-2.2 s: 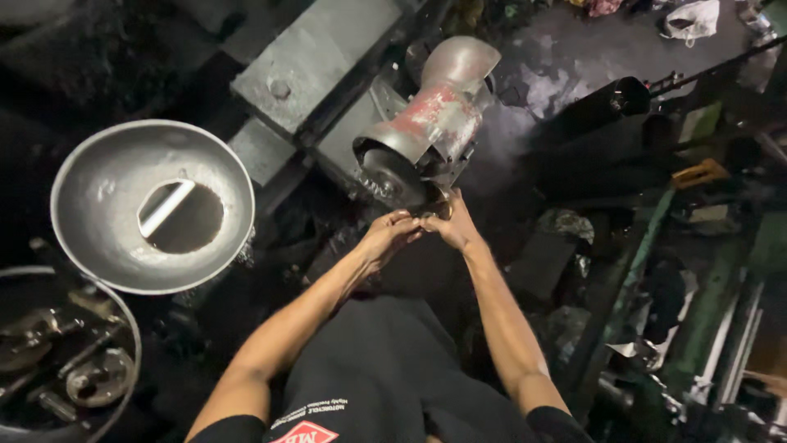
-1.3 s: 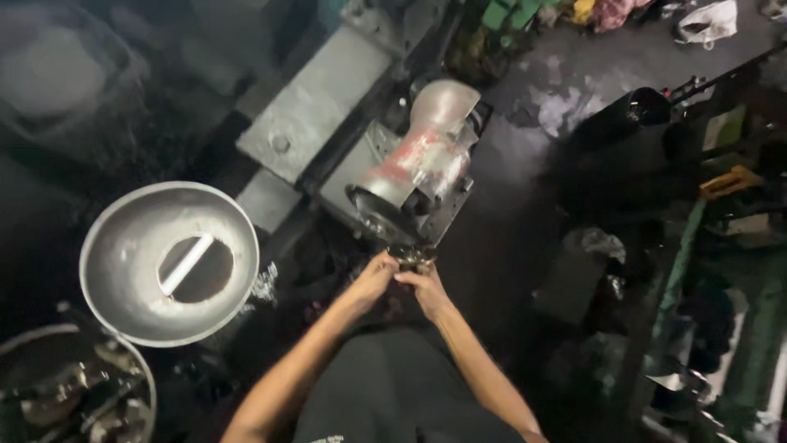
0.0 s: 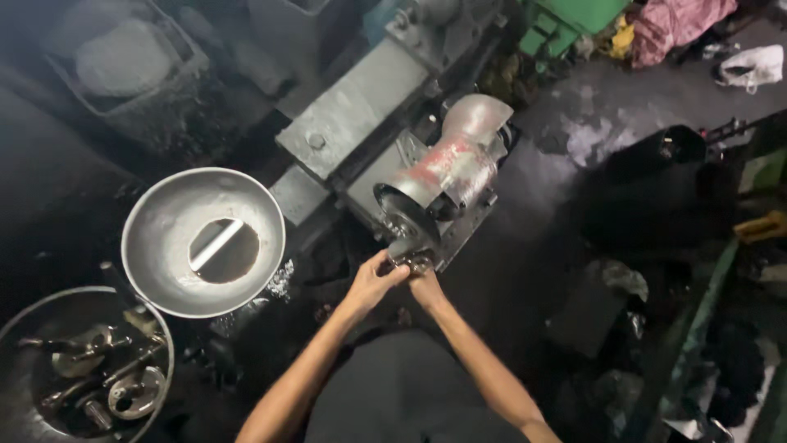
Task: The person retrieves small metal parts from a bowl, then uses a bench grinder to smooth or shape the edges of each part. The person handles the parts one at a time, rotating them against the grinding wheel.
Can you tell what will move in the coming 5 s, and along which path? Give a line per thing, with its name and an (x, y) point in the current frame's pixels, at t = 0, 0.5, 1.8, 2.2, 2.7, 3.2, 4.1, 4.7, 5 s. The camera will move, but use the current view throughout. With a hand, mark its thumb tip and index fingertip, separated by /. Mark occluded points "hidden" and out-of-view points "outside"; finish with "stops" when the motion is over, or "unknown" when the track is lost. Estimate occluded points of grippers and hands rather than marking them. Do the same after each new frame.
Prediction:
metal crankshaft half (disc with shaft): (412, 255) (423, 257) (440, 247) (443, 245) (446, 240) (465, 245) (467, 254) (494, 274) (473, 254)
left hand: (406, 269)/(407, 254) (416, 259)/(418, 250) (438, 259)/(438, 252) (439, 260)/(437, 250) (442, 247)/(444, 245) (453, 253)/(459, 250) (444, 253)/(456, 266) (476, 275)/(483, 274) (454, 257)/(466, 263)
right hand: (403, 272)/(399, 268) (414, 270)/(410, 268) (446, 257)/(432, 251) (444, 260)/(436, 267) (444, 251)/(432, 252) (462, 252)/(449, 254) (464, 256)/(449, 252) (484, 294)/(472, 273) (464, 268)/(455, 255)

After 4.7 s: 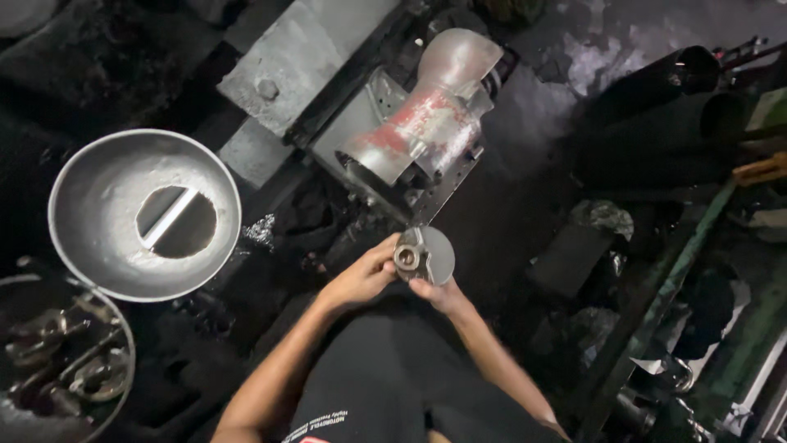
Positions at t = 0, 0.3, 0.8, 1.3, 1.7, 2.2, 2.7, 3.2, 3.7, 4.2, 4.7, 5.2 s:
metal crankshaft half (disc with shaft): (424, 255) (410, 226) (417, 236) (399, 240) (401, 229) (429, 259) (407, 217) (412, 210) (424, 227) (427, 215) (427, 235) (418, 203)
left hand: (401, 259)/(411, 257) (387, 231)/(402, 235) (393, 235)/(411, 232) (374, 240)/(393, 234) (378, 228)/(396, 224) (392, 268)/(415, 244) (379, 213)/(404, 219) (391, 205)/(412, 209) (397, 233)/(408, 231) (411, 221)/(415, 216) (405, 230)/(410, 229) (403, 214)/(409, 210)
right hand: (414, 274)/(405, 248) (397, 243)/(391, 226) (398, 259)/(398, 239) (393, 258)/(385, 247) (391, 245)/(383, 228) (407, 274)/(402, 259) (399, 231)/(397, 231) (405, 222)/(400, 222) (425, 236)/(426, 215) (431, 225)/(423, 199) (428, 242)/(433, 209) (426, 208)/(414, 187)

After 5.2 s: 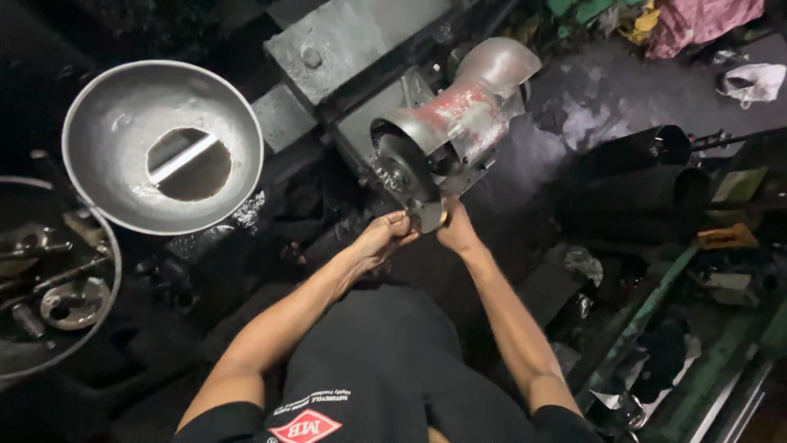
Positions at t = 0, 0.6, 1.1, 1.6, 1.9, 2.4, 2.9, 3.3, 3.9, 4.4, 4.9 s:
metal crankshaft half (disc with shaft): (428, 215) (436, 219) (439, 226) (432, 223) (436, 222) (432, 210) (437, 224) (439, 224) (436, 231) (427, 219) (429, 227)
left hand: (411, 222)/(417, 220) (414, 220)/(424, 218) (417, 220)/(423, 218) (418, 220)/(423, 219) (418, 220)/(424, 215) (413, 212)/(409, 210) (415, 213)/(402, 210) (414, 213)/(405, 212) (409, 227)/(390, 219) (407, 210)/(410, 224) (409, 224)/(413, 232)
right hand: (434, 222)/(429, 199) (434, 223)/(442, 202) (433, 224)/(448, 204) (429, 217)/(438, 198) (431, 219)/(444, 200) (433, 214)/(439, 201) (442, 213)/(444, 198) (440, 217)/(446, 203) (433, 236)/(455, 217) (413, 226)/(416, 213) (415, 242)/(417, 223)

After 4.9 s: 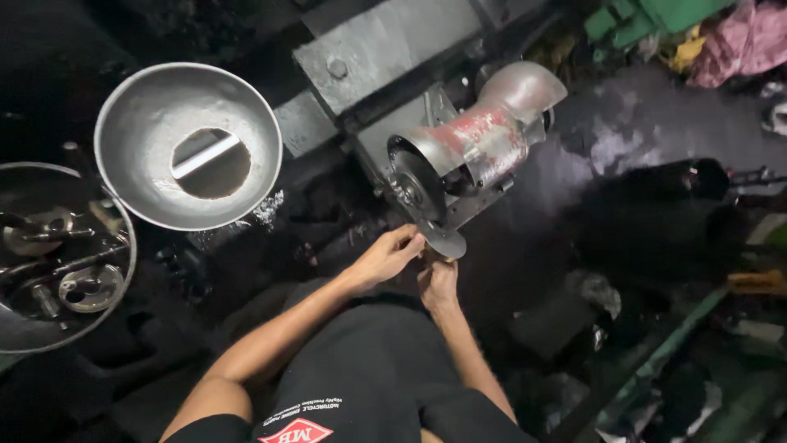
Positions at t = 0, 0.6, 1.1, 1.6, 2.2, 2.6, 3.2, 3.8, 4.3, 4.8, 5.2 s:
metal crankshaft half (disc with shaft): (443, 241) (441, 229) (466, 237) (458, 220) (447, 232) (437, 222) (445, 228) (440, 230) (453, 248) (435, 229) (443, 237)
left hand: (423, 237)/(426, 245) (420, 226)/(427, 235) (433, 240)/(445, 242) (438, 226)/(449, 230) (422, 230)/(439, 227) (414, 220)/(423, 226) (422, 224)/(432, 231) (424, 229)/(435, 235) (423, 253)/(433, 250) (420, 235)/(427, 238) (422, 239)/(432, 240)
right hand: (428, 256)/(431, 237) (432, 240)/(434, 227) (463, 246)/(473, 223) (460, 227)/(466, 207) (441, 253)/(444, 237) (425, 234)/(430, 224) (443, 241)/(438, 240) (430, 242)/(428, 231) (444, 253)/(448, 237) (439, 238)/(439, 216) (438, 246)/(450, 224)

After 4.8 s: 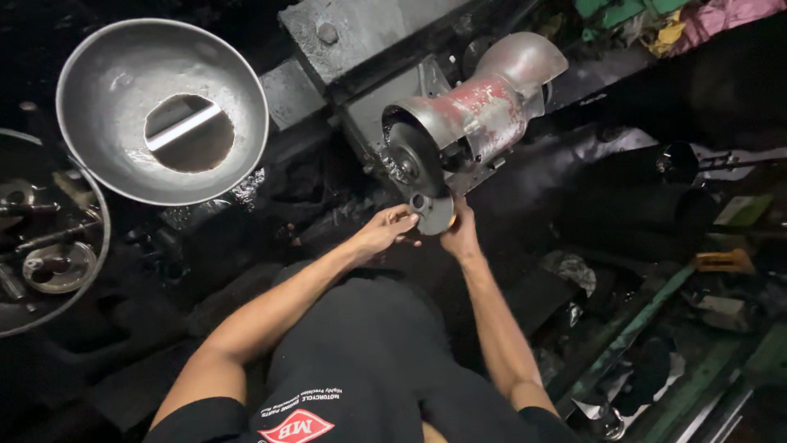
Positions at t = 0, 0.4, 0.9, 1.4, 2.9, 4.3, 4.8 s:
metal crankshaft half (disc with shaft): (433, 210) (440, 218) (417, 203) (417, 211) (396, 206) stops
left hand: (417, 216)/(424, 219) (420, 221)/(430, 222) (392, 206)/(410, 205) (392, 210)/(402, 209) (384, 222)/(380, 208) (393, 228)/(388, 211) (393, 222)/(381, 220)
right hand: (436, 219)/(437, 196) (435, 228)/(449, 205) (422, 210)/(412, 234) (423, 209)/(417, 236) (408, 211)/(399, 226) (412, 217)/(403, 236) (413, 217)/(403, 234)

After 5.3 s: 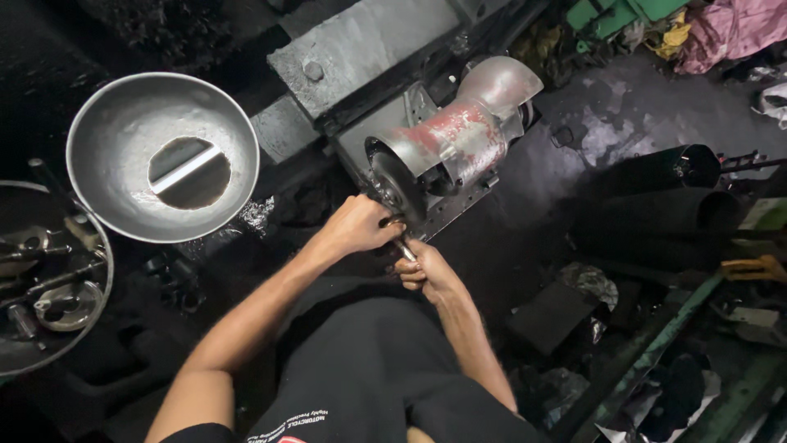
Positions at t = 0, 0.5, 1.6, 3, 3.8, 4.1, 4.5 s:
metal crankshaft half (disc with shaft): (397, 234) (389, 227) (397, 227) (394, 226) (389, 227) (382, 219) (388, 218)
left hand: (400, 228)/(392, 221) (379, 245)/(377, 235) (391, 239)/(392, 223) (394, 235)/(386, 223) (391, 220)/(370, 223) (385, 230)/(374, 223) (387, 229)/(384, 222)

